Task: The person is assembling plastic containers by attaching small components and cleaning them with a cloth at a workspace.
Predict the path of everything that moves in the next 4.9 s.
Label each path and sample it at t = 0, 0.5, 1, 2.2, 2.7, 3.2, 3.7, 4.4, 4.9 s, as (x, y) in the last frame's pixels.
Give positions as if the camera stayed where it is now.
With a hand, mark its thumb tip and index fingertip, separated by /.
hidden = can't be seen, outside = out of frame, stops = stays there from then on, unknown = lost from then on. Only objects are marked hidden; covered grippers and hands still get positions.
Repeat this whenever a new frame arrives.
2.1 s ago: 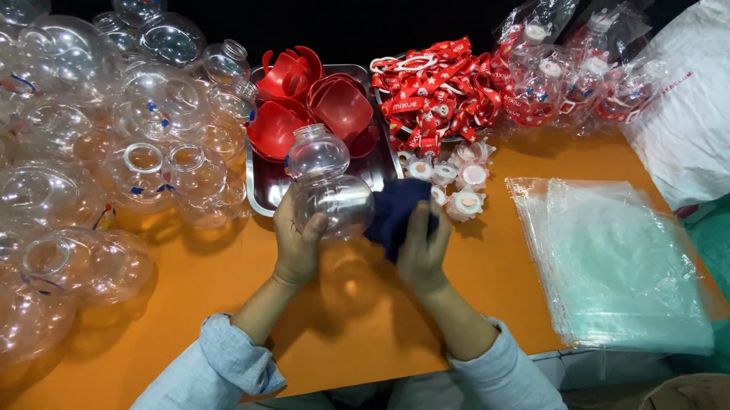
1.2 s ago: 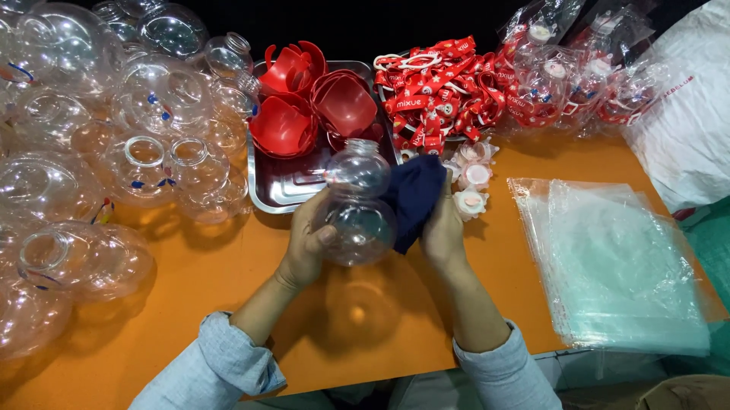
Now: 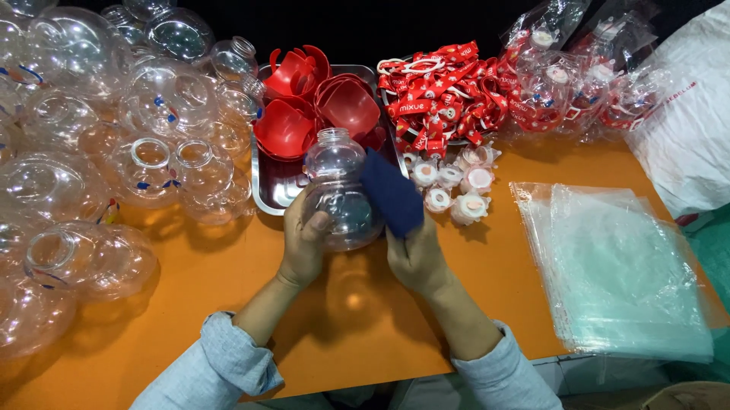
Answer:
clear snowman-shaped plastic bottle: (341, 196) (331, 178) (336, 180) (335, 193) (354, 212) (349, 207) (358, 224) (358, 217) (372, 235)
dark blue cloth: (391, 194) (387, 194) (391, 203) (346, 219) (389, 214) (379, 240) (395, 237) (386, 232) (408, 241)
left hand: (327, 209)/(340, 186) (331, 196)/(331, 164) (348, 206)/(336, 166) (329, 192)/(334, 184) (332, 224)/(346, 190) (376, 226)/(330, 176) (364, 242)/(349, 191) (365, 238)/(348, 179) (359, 235)/(369, 193)
right hand: (393, 211)/(379, 205) (389, 231)/(373, 189) (400, 227)/(375, 220) (326, 277)/(327, 227) (395, 187)/(367, 186) (392, 185)/(360, 190) (383, 196)/(371, 215) (378, 233)/(367, 209) (375, 219)/(383, 226)

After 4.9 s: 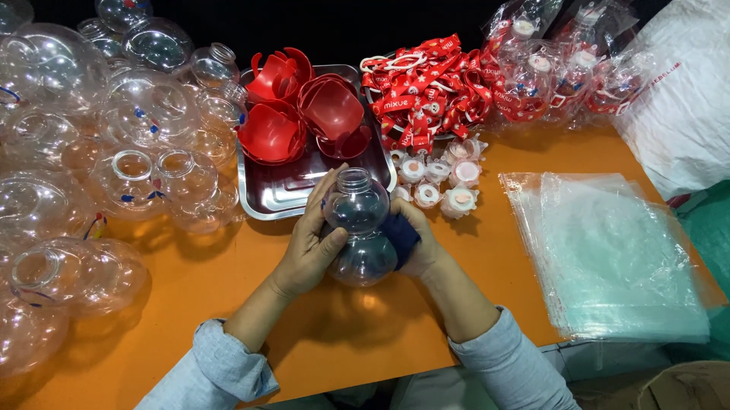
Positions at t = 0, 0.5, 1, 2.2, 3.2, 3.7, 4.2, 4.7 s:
clear snowman-shaped plastic bottle: (359, 230) (366, 201) (356, 213) (355, 225) (355, 230) (329, 206) (348, 219) (341, 219)
dark blue cloth: (395, 233) (396, 223) (390, 232) (389, 219) (383, 211) (369, 240) (390, 221) (385, 214)
left hand: (346, 230)/(355, 188) (355, 227)/(343, 185) (344, 233)/(336, 193) (368, 263)/(331, 191) (372, 263)/(351, 198) (334, 228)/(312, 189) (341, 229)/(345, 192) (355, 239)/(336, 191)
right hand: (361, 213)/(369, 220) (372, 193)/(386, 203) (364, 207)/(379, 219) (372, 204)/(366, 211) (395, 182)/(367, 196) (388, 191)/(351, 208) (396, 179)/(365, 194) (405, 210)/(386, 205)

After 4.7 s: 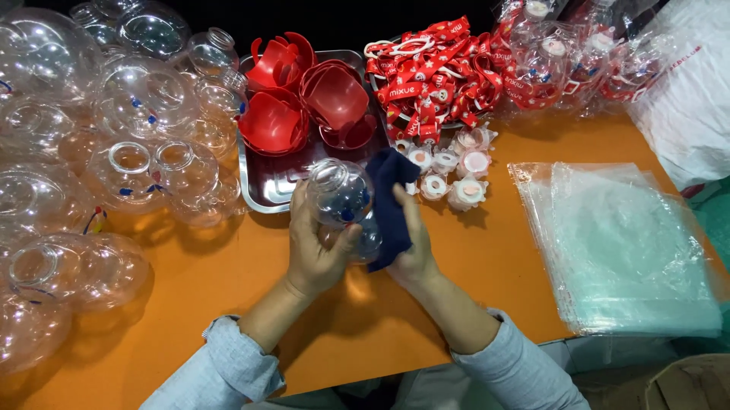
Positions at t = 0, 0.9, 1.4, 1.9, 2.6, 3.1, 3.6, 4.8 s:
clear snowman-shaped plastic bottle: (346, 211) (348, 205) (371, 237) (356, 224) (359, 224) (335, 190) (335, 190) (359, 218)
dark blue cloth: (390, 205) (376, 221) (396, 200) (373, 207) (404, 182) (362, 209) (363, 206) (397, 200)
left hand: (360, 231)/(340, 182) (342, 225)/(348, 215) (363, 240)/(366, 234) (338, 215)/(358, 221) (324, 200)/(370, 205) (321, 203)/(342, 203) (337, 207)/(338, 201) (367, 249)/(349, 168)
right hand: (412, 200)/(391, 196) (358, 223)/(355, 196) (395, 172)/(388, 163) (381, 197)/(366, 202) (429, 158)/(417, 186) (341, 241)/(346, 230) (362, 221)/(366, 198) (399, 175)/(399, 158)

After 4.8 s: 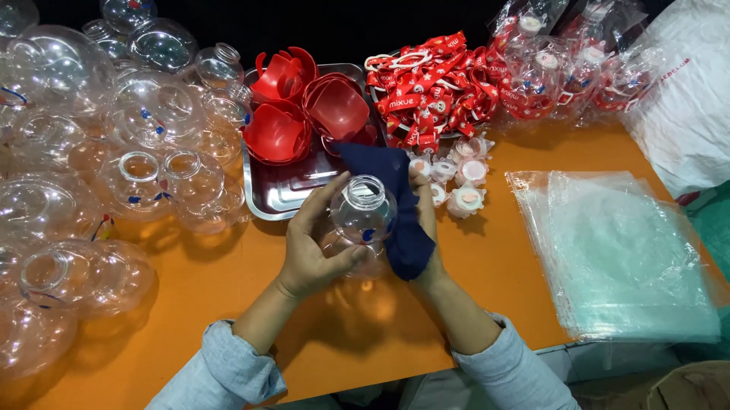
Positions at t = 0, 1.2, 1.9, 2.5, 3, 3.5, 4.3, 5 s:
clear snowman-shaped plastic bottle: (360, 225) (348, 209) (351, 210) (344, 220) (353, 222) (360, 231) (374, 231) (349, 182)
dark blue cloth: (397, 208) (373, 254) (389, 232) (398, 214) (403, 233) (408, 239) (381, 284) (391, 255)
left hand: (369, 256)/(351, 177) (345, 223)/(308, 172) (348, 228)/(314, 183) (352, 235)/(323, 176) (355, 227)/(340, 182) (359, 239)/(350, 186) (333, 215)/(360, 194) (371, 219)/(297, 178)
right hand: (399, 184)/(399, 168) (357, 200)/(349, 201) (350, 209)/(348, 199) (351, 210)/(350, 195) (353, 205)/(355, 189) (359, 219)/(360, 194) (377, 227)/(368, 202) (390, 229)/(393, 200)

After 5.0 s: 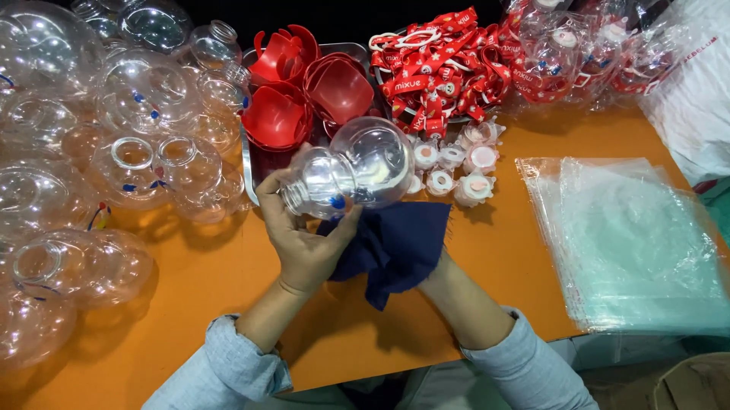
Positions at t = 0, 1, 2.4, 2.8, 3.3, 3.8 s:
clear snowman-shaped plastic bottle: (351, 170) (347, 207) (347, 207) (317, 189) (317, 196) (351, 202)
dark blue cloth: (395, 245) (427, 189) (381, 205) (345, 212) (371, 210) (386, 215)
left hand: (374, 209)/(296, 166) (362, 217)/(309, 168) (358, 216)/(319, 169) (320, 190)/(294, 167) (296, 188)/(297, 160) (342, 203)/(328, 158)
right hand: (393, 218)/(397, 188) (444, 201)/(436, 194) (382, 193)/(362, 184) (332, 238)/(337, 190) (359, 219)/(369, 169) (383, 206)/(379, 189)

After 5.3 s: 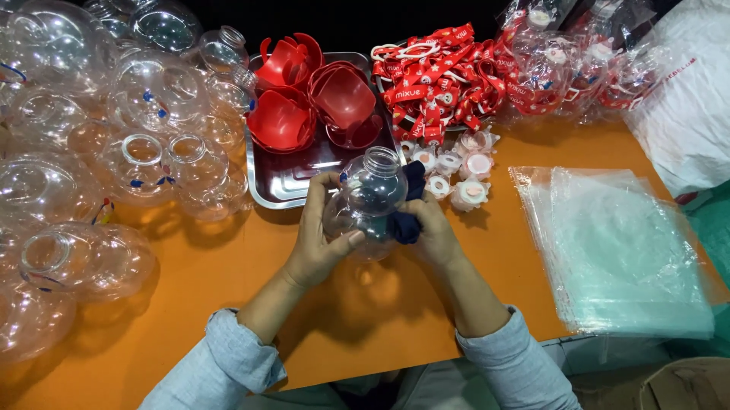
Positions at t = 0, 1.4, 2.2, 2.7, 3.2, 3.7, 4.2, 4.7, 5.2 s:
clear snowman-shaped plastic bottle: (366, 204) (374, 246) (358, 208) (368, 191) (332, 175) (360, 193) (347, 190) (365, 191) (356, 231)
dark blue cloth: (408, 205) (400, 217) (394, 214) (406, 179) (366, 183) (392, 200) (379, 217) (389, 208) (376, 196)
left hand: (366, 236)/(346, 181) (386, 283)/(376, 216) (369, 244)/(352, 183) (384, 233)/(362, 180) (332, 199)/(338, 169) (359, 217)/(356, 171) (354, 221)/(346, 170) (368, 220)/(347, 174) (355, 210)/(357, 201)
right hand: (396, 205)/(393, 203) (388, 209)/(396, 238) (393, 206)/(384, 188) (406, 176)/(399, 180) (343, 234)/(341, 186) (402, 188)/(377, 173) (377, 229)/(380, 193) (396, 203)/(377, 174) (360, 241)/(343, 203)

